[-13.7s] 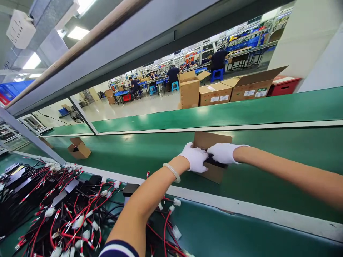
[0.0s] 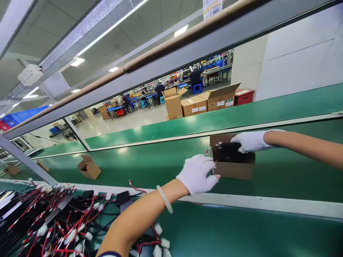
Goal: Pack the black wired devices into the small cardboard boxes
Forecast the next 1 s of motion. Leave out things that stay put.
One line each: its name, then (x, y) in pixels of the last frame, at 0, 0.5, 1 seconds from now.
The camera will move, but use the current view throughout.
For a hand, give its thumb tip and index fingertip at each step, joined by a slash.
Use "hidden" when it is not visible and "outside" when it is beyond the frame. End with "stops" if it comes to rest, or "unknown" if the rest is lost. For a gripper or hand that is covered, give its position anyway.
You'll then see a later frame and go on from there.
black device with red wires: (229, 151) (219, 161) (200, 161)
small cardboard box: (233, 161) (219, 163) (202, 162)
left hand: (219, 178)/(219, 169) (204, 157)/(205, 160) (190, 160)/(191, 162)
right hand: (233, 137)/(233, 143) (217, 130)/(215, 137) (202, 164)/(204, 161)

